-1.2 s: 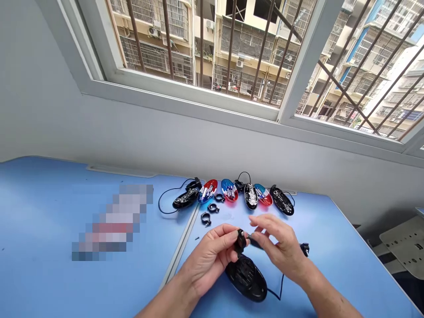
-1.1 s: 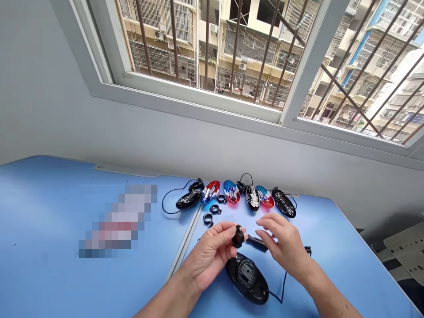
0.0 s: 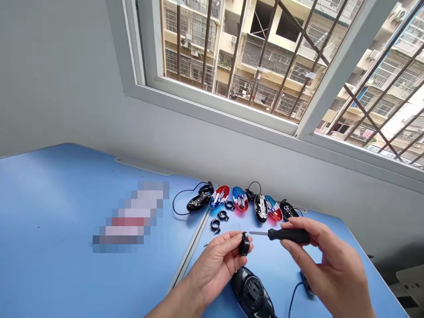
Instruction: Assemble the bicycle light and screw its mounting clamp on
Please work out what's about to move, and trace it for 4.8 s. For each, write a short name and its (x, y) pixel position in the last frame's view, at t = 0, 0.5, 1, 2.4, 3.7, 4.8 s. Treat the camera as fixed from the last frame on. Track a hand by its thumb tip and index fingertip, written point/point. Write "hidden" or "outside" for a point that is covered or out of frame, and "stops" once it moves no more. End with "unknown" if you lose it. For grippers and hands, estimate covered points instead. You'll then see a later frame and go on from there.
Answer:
black-handled screwdriver: (280, 234) (277, 236) (274, 239) (271, 244) (265, 237) (268, 237)
left hand: (245, 234)/(243, 235) (251, 239)/(247, 239) (251, 239)/(248, 241) (257, 249)/(255, 247) stops
right hand: (292, 241)/(292, 225) (284, 241)/(281, 228) (282, 248)/(277, 234) (278, 251)/(271, 239) (279, 246)/(266, 223) (276, 244)/(264, 225)

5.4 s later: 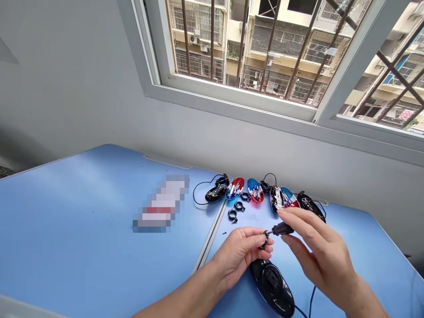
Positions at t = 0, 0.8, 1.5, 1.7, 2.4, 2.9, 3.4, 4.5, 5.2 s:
black plastic mounting clamp: (264, 239) (267, 239) (265, 240) (266, 241) (265, 240) (265, 240) (268, 245) stops
black-handled screwdriver: (280, 229) (287, 233) (287, 235) (287, 233) (286, 232) (285, 231) (287, 231) (290, 223) (299, 224)
left hand: (273, 238)/(271, 239) (273, 237)/(273, 236) (273, 236)/(270, 236) (274, 237)/(271, 237) (273, 234)/(272, 237) (274, 233)/(276, 240) (278, 239)/(277, 244) (276, 237)/(278, 251) (276, 239)/(275, 248)
right hand: (292, 235)/(280, 217) (297, 243)/(281, 220) (289, 243)/(279, 222) (286, 237)/(281, 224) (286, 237)/(284, 229) (283, 237)/(280, 222) (291, 235)/(280, 219) (288, 224)/(288, 217) (299, 220)/(304, 212)

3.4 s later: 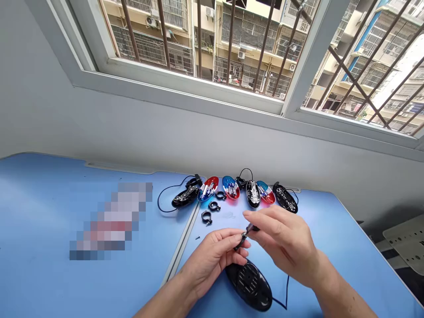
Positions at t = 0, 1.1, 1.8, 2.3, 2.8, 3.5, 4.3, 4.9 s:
black-handled screwdriver: (251, 228) (256, 218) (265, 218) (263, 219) (262, 221) (262, 221) (259, 216) (260, 215)
right hand: (257, 231)/(243, 217) (255, 219)/(255, 213) (266, 214)/(269, 206) (263, 218)/(267, 208) (262, 223)/(264, 212) (262, 224)/(264, 214) (268, 219)/(258, 201) (264, 216)/(260, 201)

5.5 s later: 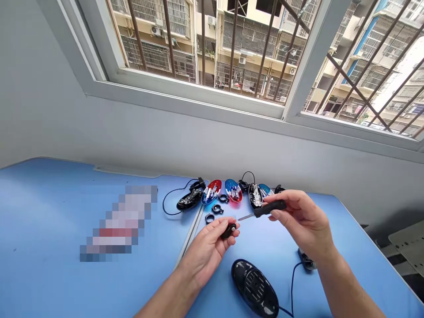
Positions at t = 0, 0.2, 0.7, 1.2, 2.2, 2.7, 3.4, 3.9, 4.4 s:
black plastic mounting clamp: (228, 231) (229, 231) (239, 232) (241, 238) (241, 240) (239, 239) (232, 231) stops
black-handled screwdriver: (264, 210) (267, 214) (282, 230) (284, 231) (280, 236) (277, 235) (263, 227) (265, 227) (261, 234)
left hand: (234, 221)/(235, 222) (233, 223)/(238, 220) (244, 227)/(243, 228) (246, 234)/(244, 232) (244, 233)/(239, 230) (243, 230)/(239, 230) (236, 225)/(232, 223) (235, 228)/(234, 225) (232, 227)/(233, 225)
right hand: (274, 213)/(271, 200) (280, 219)/(279, 204) (298, 231)/(300, 220) (301, 235)/(304, 223) (295, 245)/(302, 232) (291, 244)/(297, 233) (276, 242)/(267, 225) (268, 236)/(266, 223) (271, 246)/(260, 230)

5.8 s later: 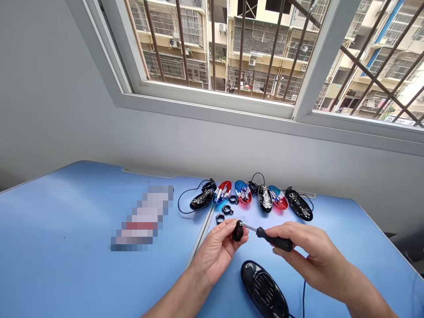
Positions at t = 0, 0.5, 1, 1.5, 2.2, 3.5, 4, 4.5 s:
right hand: (278, 249)/(266, 237) (275, 238)/(265, 224) (273, 243)/(269, 233) (279, 246)/(265, 235) (279, 245)/(266, 237) (277, 236)/(272, 229) (281, 240)/(275, 229) (278, 243)/(270, 236)

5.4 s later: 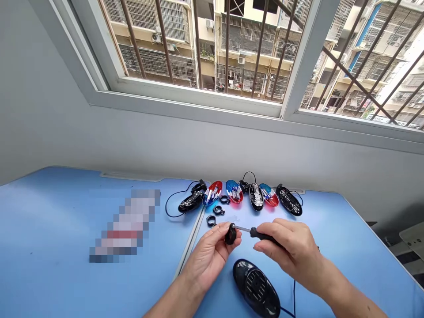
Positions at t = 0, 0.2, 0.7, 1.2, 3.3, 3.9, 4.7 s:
black plastic mounting clamp: (231, 234) (229, 232) (231, 234) (232, 236) (242, 246) (243, 246) (245, 244)
black-handled screwdriver: (260, 234) (258, 238) (257, 230) (257, 238) (259, 253) (265, 239) (265, 238)
left hand: (229, 226)/(231, 224) (228, 225)/(230, 224) (231, 227)/(231, 225) (232, 228)/(233, 226) (253, 251)/(248, 240) (248, 237)/(253, 246) (250, 244)/(252, 238)
right hand: (259, 243)/(256, 237) (266, 252)/(251, 240) (258, 240)/(256, 228) (272, 248)/(252, 229) (262, 255)/(249, 248) (267, 246)/(261, 235) (267, 245)/(262, 233)

